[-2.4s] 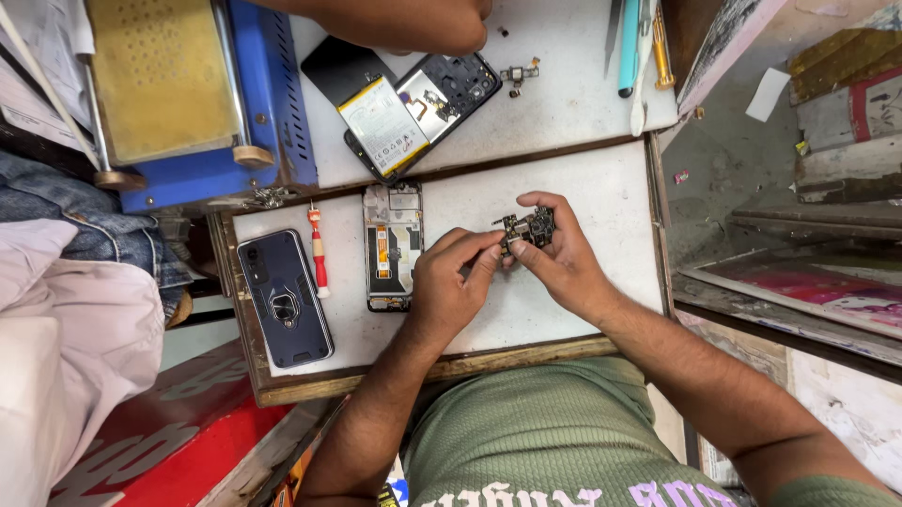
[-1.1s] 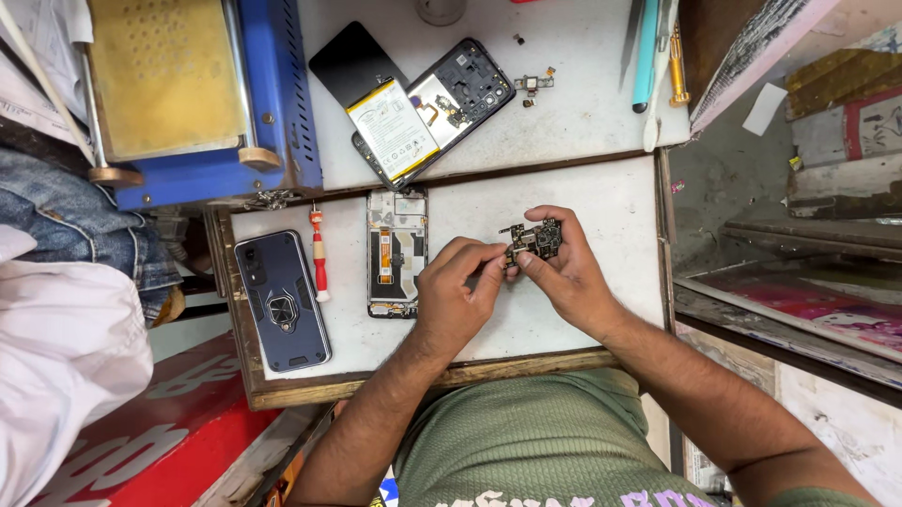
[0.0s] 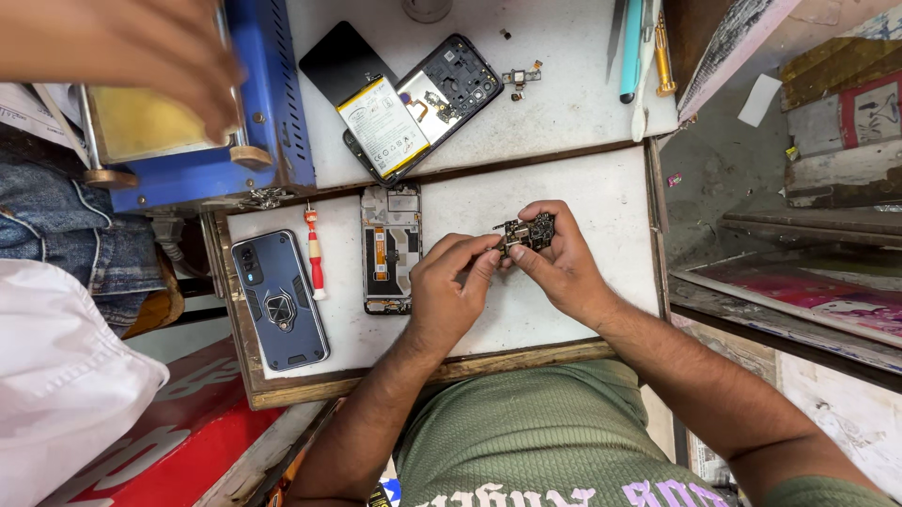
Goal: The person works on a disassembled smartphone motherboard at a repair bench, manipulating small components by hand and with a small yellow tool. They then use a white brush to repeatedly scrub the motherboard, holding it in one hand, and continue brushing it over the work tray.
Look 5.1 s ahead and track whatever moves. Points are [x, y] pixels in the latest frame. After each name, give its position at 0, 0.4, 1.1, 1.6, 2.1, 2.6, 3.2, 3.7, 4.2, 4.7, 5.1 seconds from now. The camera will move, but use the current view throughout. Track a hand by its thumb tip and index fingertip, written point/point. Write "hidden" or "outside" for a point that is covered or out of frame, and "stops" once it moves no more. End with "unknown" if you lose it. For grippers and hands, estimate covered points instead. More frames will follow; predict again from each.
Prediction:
left hand: [494, 254]/[495, 237] [496, 253]/[497, 243] [497, 257]/[505, 251] [472, 262]/[476, 257] [492, 262]/[494, 241] [492, 257]/[489, 240] [475, 257]/[473, 246] [487, 251]/[488, 234] [490, 252]/[491, 235] stops
right hand: [517, 250]/[522, 218] [514, 255]/[520, 225] [515, 258]/[517, 226] [537, 245]/[533, 213] [516, 252]/[521, 221] [509, 255]/[514, 227] [517, 239]/[519, 204] [513, 243]/[516, 207] [512, 249]/[515, 214] stops

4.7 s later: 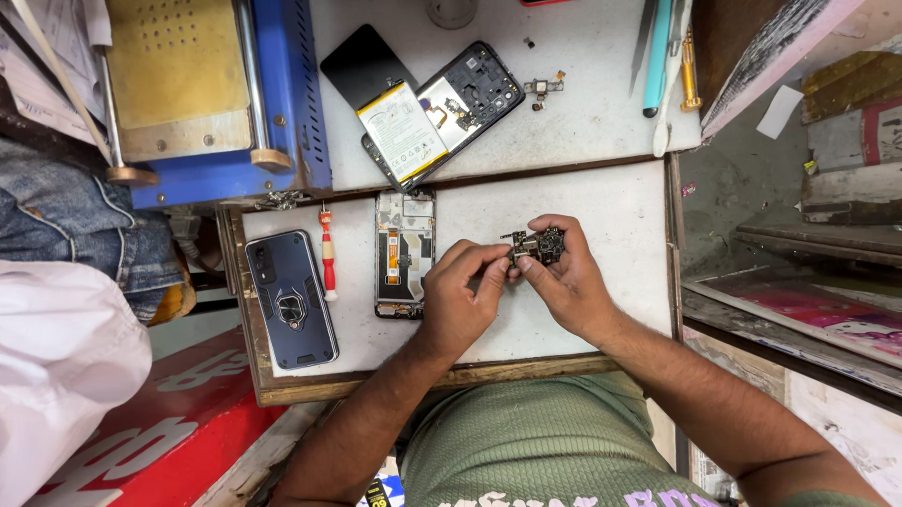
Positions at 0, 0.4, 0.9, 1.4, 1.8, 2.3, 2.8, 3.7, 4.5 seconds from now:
black smartphone motherboard: [536, 246] [537, 241] [536, 240] [536, 244] [537, 242] [544, 229] [539, 234] [528, 238] [543, 235]
right hand: [526, 261]/[531, 227] [526, 257]/[532, 224] [526, 256]/[532, 221] [526, 259]/[534, 228] [527, 258]/[533, 224] [537, 242]/[544, 206] [530, 246]/[541, 220] [516, 252]/[527, 227] [528, 248]/[542, 222]

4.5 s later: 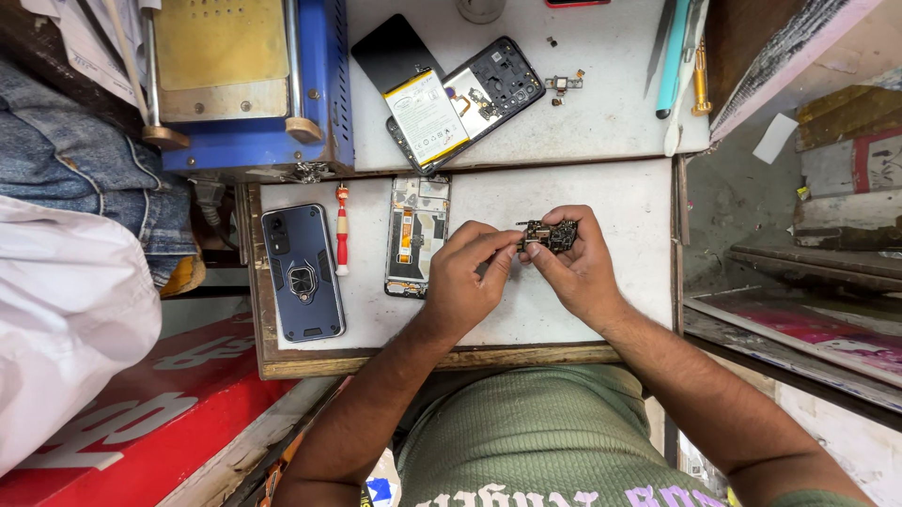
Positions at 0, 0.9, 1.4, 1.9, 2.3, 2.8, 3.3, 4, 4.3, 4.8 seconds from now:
right hand: [533, 248]/[548, 223] [532, 251]/[539, 212] [541, 242]/[550, 193] [539, 243]/[551, 196] [532, 245]/[543, 200] [533, 246]/[542, 209] [533, 242]/[543, 208] [535, 243]/[546, 212] stops

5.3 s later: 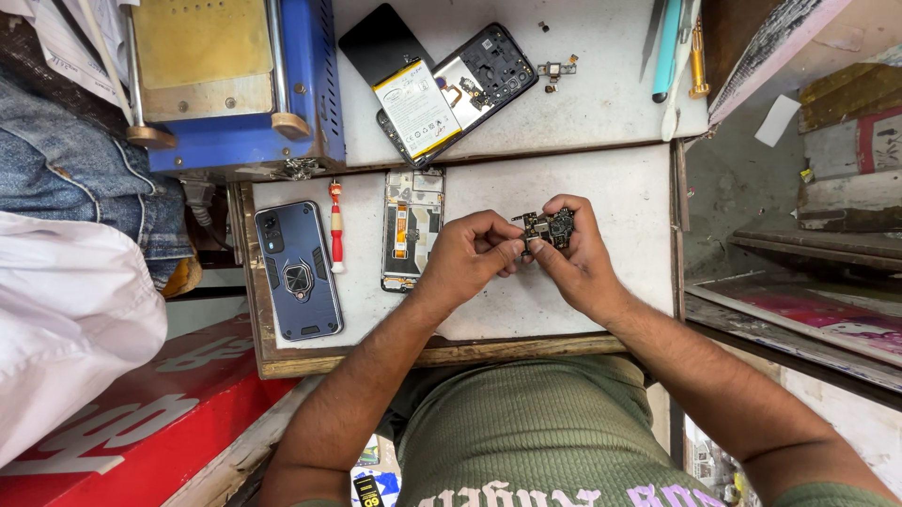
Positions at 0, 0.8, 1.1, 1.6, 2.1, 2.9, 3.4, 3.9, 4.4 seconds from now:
left hand: [520, 245]/[521, 240] [518, 245]/[519, 243] [514, 244]/[520, 232] [510, 236]/[513, 222] [510, 238]/[512, 227] [517, 239]/[518, 233] [518, 243]/[521, 236] stops

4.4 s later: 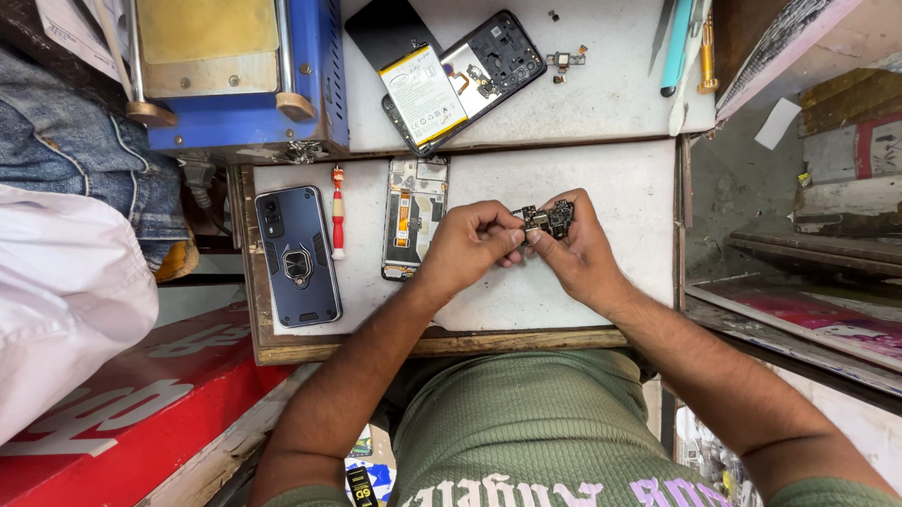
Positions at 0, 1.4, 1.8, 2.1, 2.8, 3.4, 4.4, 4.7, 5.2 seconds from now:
black smartphone motherboard: [547, 220] [545, 210] [540, 216] [539, 218] [551, 200] [542, 205] [535, 218] stops
left hand: [520, 234]/[524, 232] [508, 226]/[508, 209] [516, 223]/[508, 208] [513, 221]/[509, 209] [508, 221]/[508, 203] [510, 229]/[508, 206] [500, 229]/[504, 216] stops
right hand: [534, 233]/[546, 217] [546, 218]/[554, 196] [539, 227]/[542, 201] [542, 228]/[543, 203] [557, 208]/[560, 182] [547, 217]/[561, 181] [527, 230]/[534, 216] [525, 232]/[531, 219] [523, 233]/[528, 221]

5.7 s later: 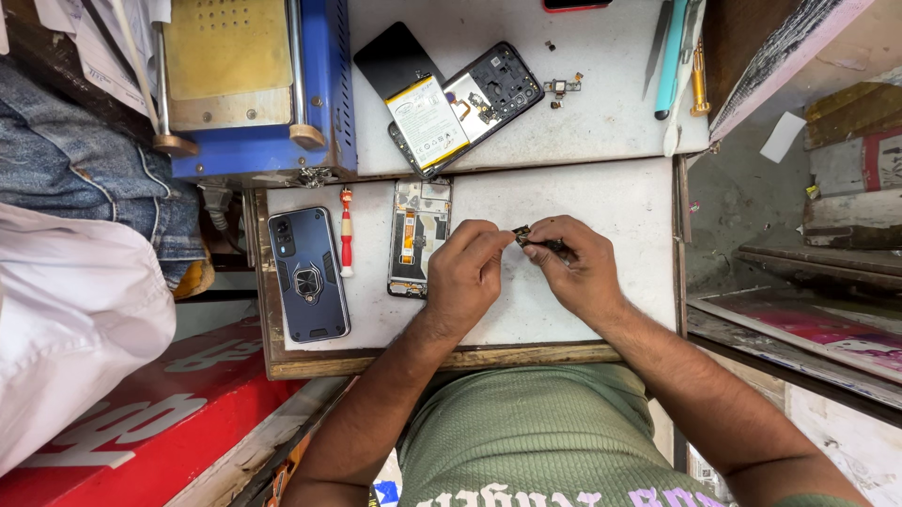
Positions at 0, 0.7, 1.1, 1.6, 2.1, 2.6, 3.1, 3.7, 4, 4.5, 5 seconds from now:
left hand: [500, 243]/[510, 233] [506, 249]/[509, 242] [509, 247]/[514, 238] [511, 241]/[511, 230] [517, 245]/[516, 236] [518, 243]/[517, 236] [521, 241]/[519, 232] [526, 256]/[524, 244] [527, 258]/[526, 250] [517, 251]/[518, 241] [511, 246]/[509, 235]
right hand: [529, 248]/[530, 239] [535, 253]/[536, 246] [540, 248]/[539, 242] [538, 246]/[544, 231] [538, 246]/[541, 243] [538, 246]/[542, 240] [544, 238]/[546, 232] [543, 233]/[542, 213] [545, 239]/[546, 227] [537, 241]/[537, 227] [533, 246]/[537, 235]

